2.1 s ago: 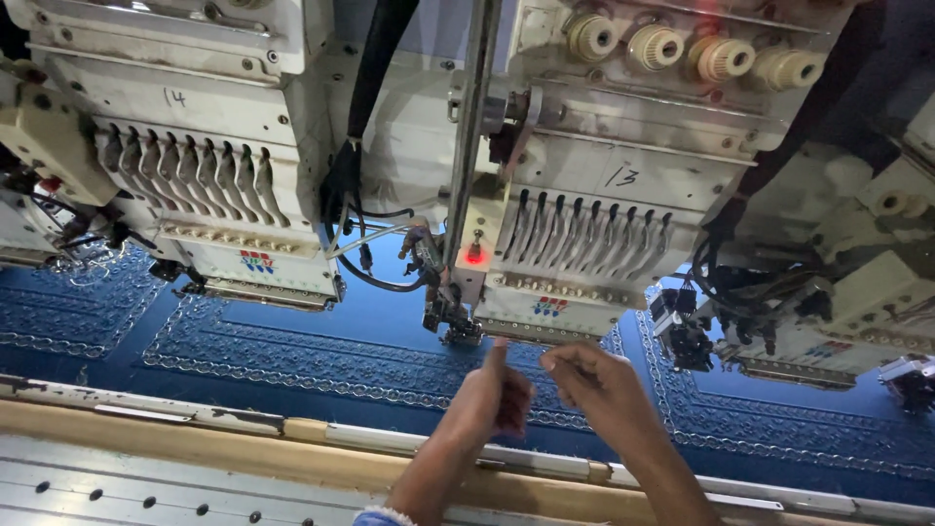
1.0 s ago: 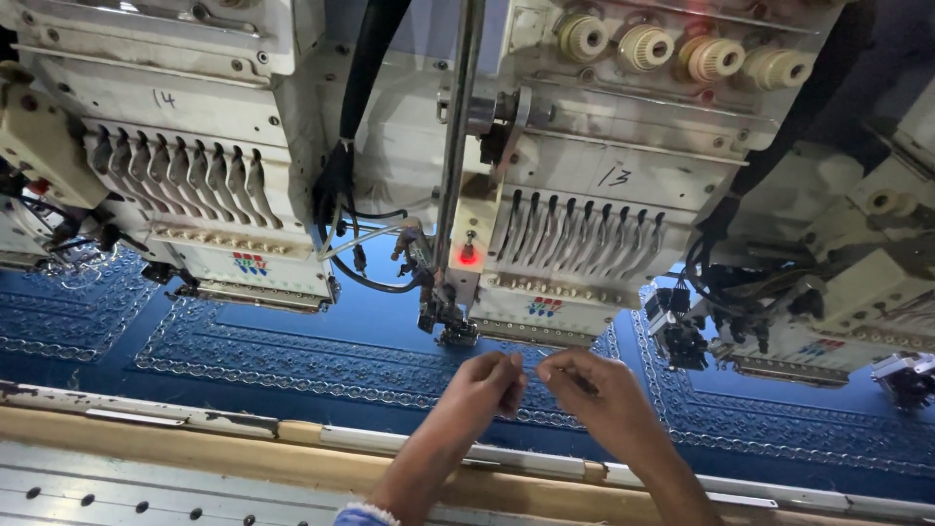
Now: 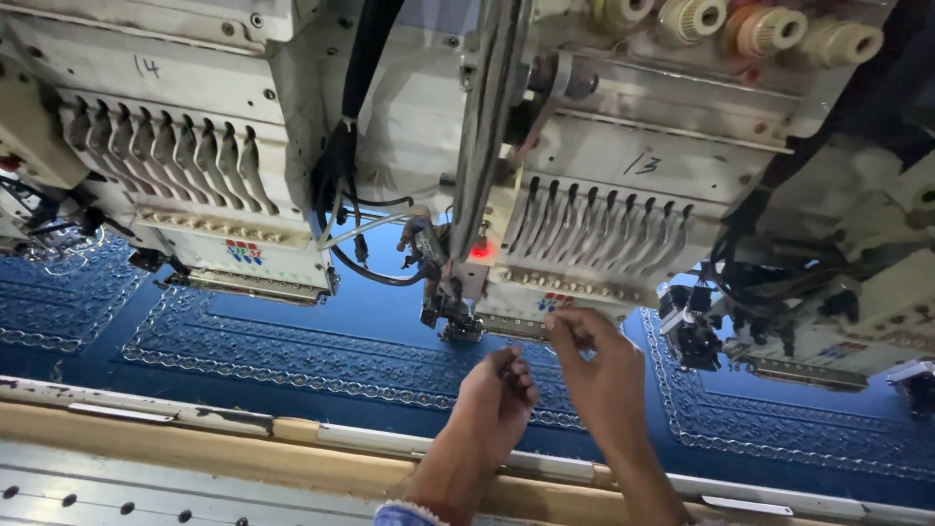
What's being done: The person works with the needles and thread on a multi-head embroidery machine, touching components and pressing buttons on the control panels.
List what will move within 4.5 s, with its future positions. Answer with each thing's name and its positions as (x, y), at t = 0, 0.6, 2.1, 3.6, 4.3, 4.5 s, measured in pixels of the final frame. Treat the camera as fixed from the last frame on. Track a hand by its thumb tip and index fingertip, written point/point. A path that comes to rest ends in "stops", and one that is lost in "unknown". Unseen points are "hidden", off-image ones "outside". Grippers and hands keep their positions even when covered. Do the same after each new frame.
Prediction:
small blue thread snips: (581, 342) (567, 350) hidden (510, 352) (554, 378) (555, 394)
thin white embroidery thread: (538, 336) (531, 337) (528, 339) hidden (564, 350) (564, 350)
left hand: (514, 353)/(519, 353) (521, 340)/(523, 353) (528, 339)/(516, 360) (502, 375)/(508, 377) (501, 433)/(502, 418) (495, 436)/(486, 421)
right hand: (551, 326)/(551, 319) (539, 332)/(538, 321) (539, 323)/(535, 338) (517, 347)/(522, 340) (524, 369)/(520, 364) (528, 388)/(519, 387)

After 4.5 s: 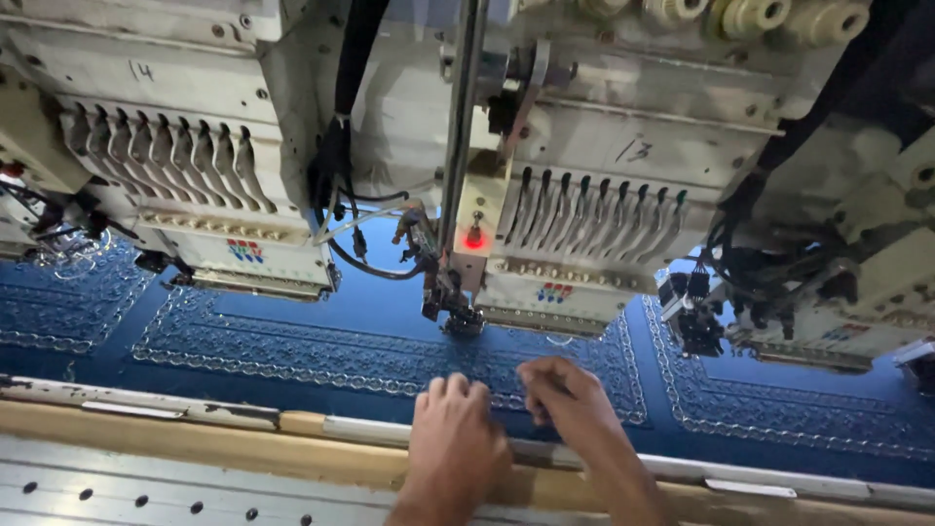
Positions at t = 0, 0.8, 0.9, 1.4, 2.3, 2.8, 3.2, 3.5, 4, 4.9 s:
small blue thread snips: (552, 383) (564, 360) (545, 354) (523, 362) (520, 419) (552, 428) (539, 405) (530, 390) (584, 347) (582, 328)
thin white embroidery thread: (558, 342) (558, 342) (558, 342) (558, 342) (558, 342) (558, 342) (558, 342) (558, 342) (537, 339) (537, 324)
left hand: (494, 426)/(485, 411) (505, 395)/(498, 405) (504, 393)/(499, 402) (496, 350)/(492, 369) (486, 384)/(487, 402) (530, 342)/(530, 353) (530, 435)/(534, 406) (525, 382)/(533, 385) (515, 340)/(528, 355) (514, 337)/(521, 342)
right hand: (525, 377)/(517, 377) (531, 346)/(540, 345) (519, 340)/(526, 336) (516, 362)/(506, 351) (525, 416)/(505, 408) (521, 427)/(517, 421) (521, 453)/(491, 343) (518, 410)/(509, 407) (549, 339)/(541, 339) (548, 314)/(547, 306)

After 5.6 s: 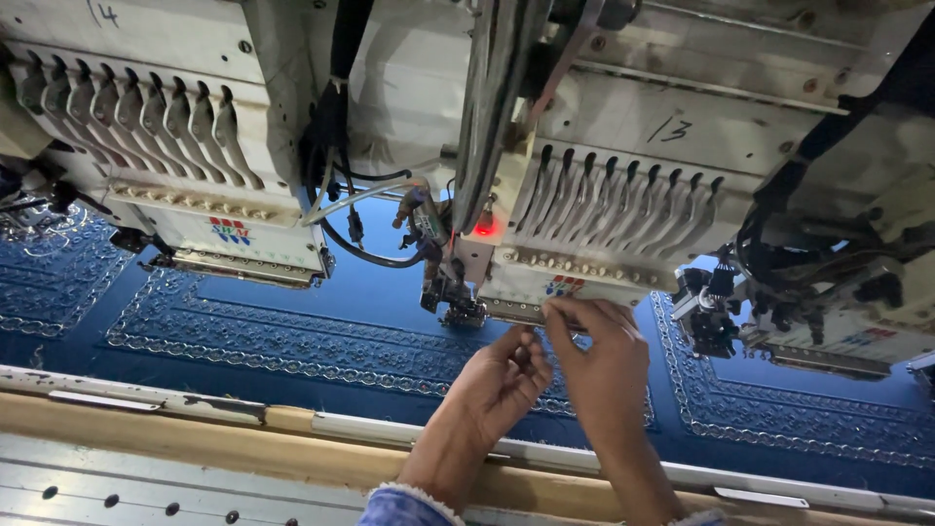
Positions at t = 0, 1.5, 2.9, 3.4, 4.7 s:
small blue thread snips: (579, 330) (572, 328) (568, 329) (531, 366) (543, 351)
thin white embroidery thread: (538, 321) (539, 326) (534, 322) hidden (518, 332)
left hand: (531, 328)/(530, 334) (533, 325)/(529, 338) (532, 321)/(519, 342) (502, 354)/(500, 360) (501, 348)/(504, 339)
right hand: (546, 315)/(549, 301) (545, 315)/(547, 305) (541, 319)/(541, 305) (522, 372)/(516, 347) (527, 338)/(522, 341)

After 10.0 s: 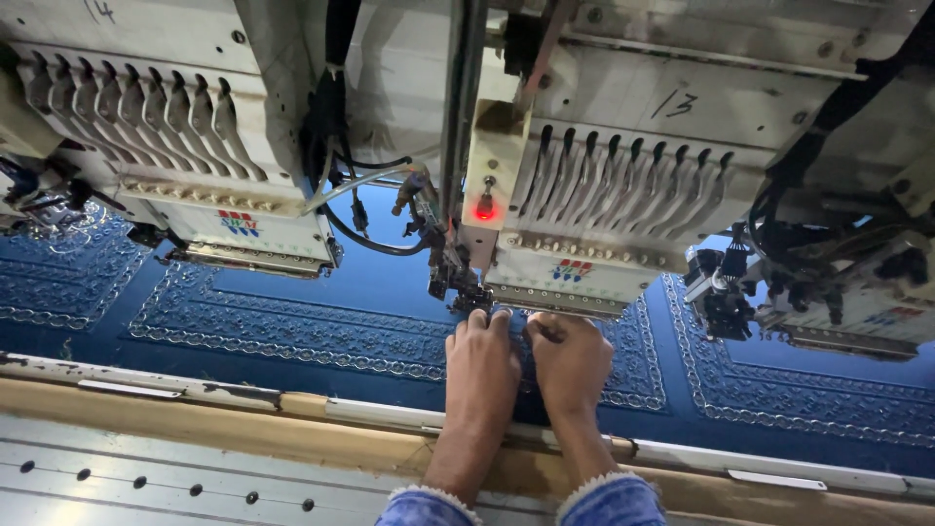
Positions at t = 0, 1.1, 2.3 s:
small blue thread snips: (549, 332) (549, 330) (582, 364)
thin white embroidery thread: (520, 313) (520, 311) (578, 322)
left hand: (508, 341)/(507, 319) (509, 339)/(508, 320) (505, 386)/(526, 391)
right hand: (530, 320)/(525, 320) (530, 321)/(529, 315) (539, 364)/(530, 359)

